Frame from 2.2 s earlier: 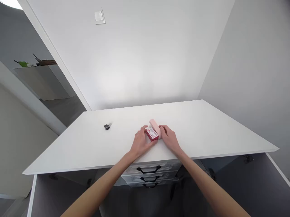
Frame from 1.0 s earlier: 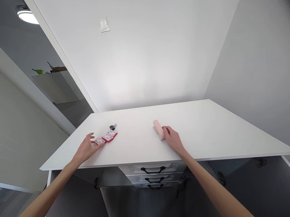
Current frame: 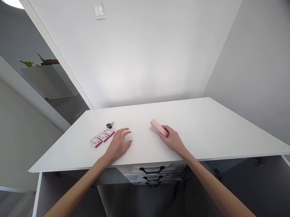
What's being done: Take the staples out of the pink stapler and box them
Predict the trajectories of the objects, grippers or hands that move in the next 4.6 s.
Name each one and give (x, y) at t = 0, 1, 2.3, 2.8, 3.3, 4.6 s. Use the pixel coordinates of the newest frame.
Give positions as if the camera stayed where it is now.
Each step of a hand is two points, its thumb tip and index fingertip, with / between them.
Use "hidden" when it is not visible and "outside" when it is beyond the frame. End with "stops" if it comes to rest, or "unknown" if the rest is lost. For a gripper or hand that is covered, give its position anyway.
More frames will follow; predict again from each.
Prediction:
left hand: (130, 140)/(132, 133) (158, 134)/(152, 137) (162, 137)/(160, 137) (161, 135)/(162, 137) (161, 136)/(162, 137) (144, 121)/(145, 125)

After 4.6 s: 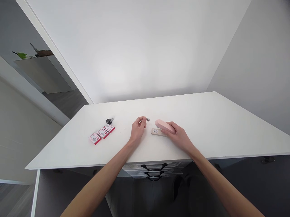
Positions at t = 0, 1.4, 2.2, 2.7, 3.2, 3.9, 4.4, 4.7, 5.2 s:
pink stapler: (164, 127) (162, 119) (123, 110) (119, 113) stops
red and white staple box: (109, 128) (109, 128) (109, 128) (109, 129) (123, 131) (147, 134) (151, 131) (153, 133) (157, 140)
strip of metal staples: (147, 119) (177, 119) (175, 120) (174, 122) (173, 122) (168, 125) (161, 131) (162, 132) (164, 128)
left hand: (146, 117)/(147, 121) (170, 136)/(174, 128) (135, 120)/(134, 115) (114, 129)/(104, 120) (126, 137)/(119, 127) (149, 137)/(147, 131) (152, 136)/(150, 129) (155, 138)/(152, 130) (154, 137)/(151, 127)
right hand: (163, 129)/(163, 127) (178, 120)/(175, 121) (175, 122)/(174, 122) (174, 122)/(173, 123) (173, 123)/(172, 124) (168, 126)/(168, 128) (162, 132)/(161, 133) (162, 133)/(162, 136) (165, 127)/(164, 130)

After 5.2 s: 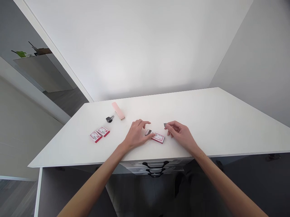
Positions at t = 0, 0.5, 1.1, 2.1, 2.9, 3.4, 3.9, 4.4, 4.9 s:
red and white staple box: (158, 137) (165, 141) (165, 141) (164, 138) (164, 139) (164, 138) (165, 138) (117, 131) (113, 134)
strip of metal staples: (165, 125) (160, 129) (158, 133) hidden hidden hidden hidden hidden hidden
left hand: (155, 135)/(152, 125) (155, 130)/(157, 125) (155, 128)/(157, 124) (159, 134)/(159, 127) (159, 134)/(161, 128) (160, 135)/(163, 127) (163, 142)/(162, 134) (117, 136)/(112, 135) (116, 139)/(116, 131)
right hand: (166, 125)/(165, 128) (163, 130)/(161, 132) (162, 133)/(160, 133) (163, 132)/(161, 132) (163, 132)/(160, 132) (163, 131)/(161, 133) (170, 123)/(168, 127) (169, 125)/(167, 128) (169, 126)/(167, 129)

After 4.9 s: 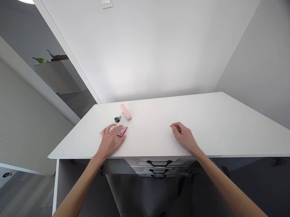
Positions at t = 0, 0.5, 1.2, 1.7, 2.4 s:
red and white staple box: (122, 131) (122, 125) (118, 125) stops
left hand: (124, 136)/(125, 128) (126, 128)/(124, 118) (137, 141)/(139, 132) (139, 141)/(140, 132) (136, 140)/(141, 133)

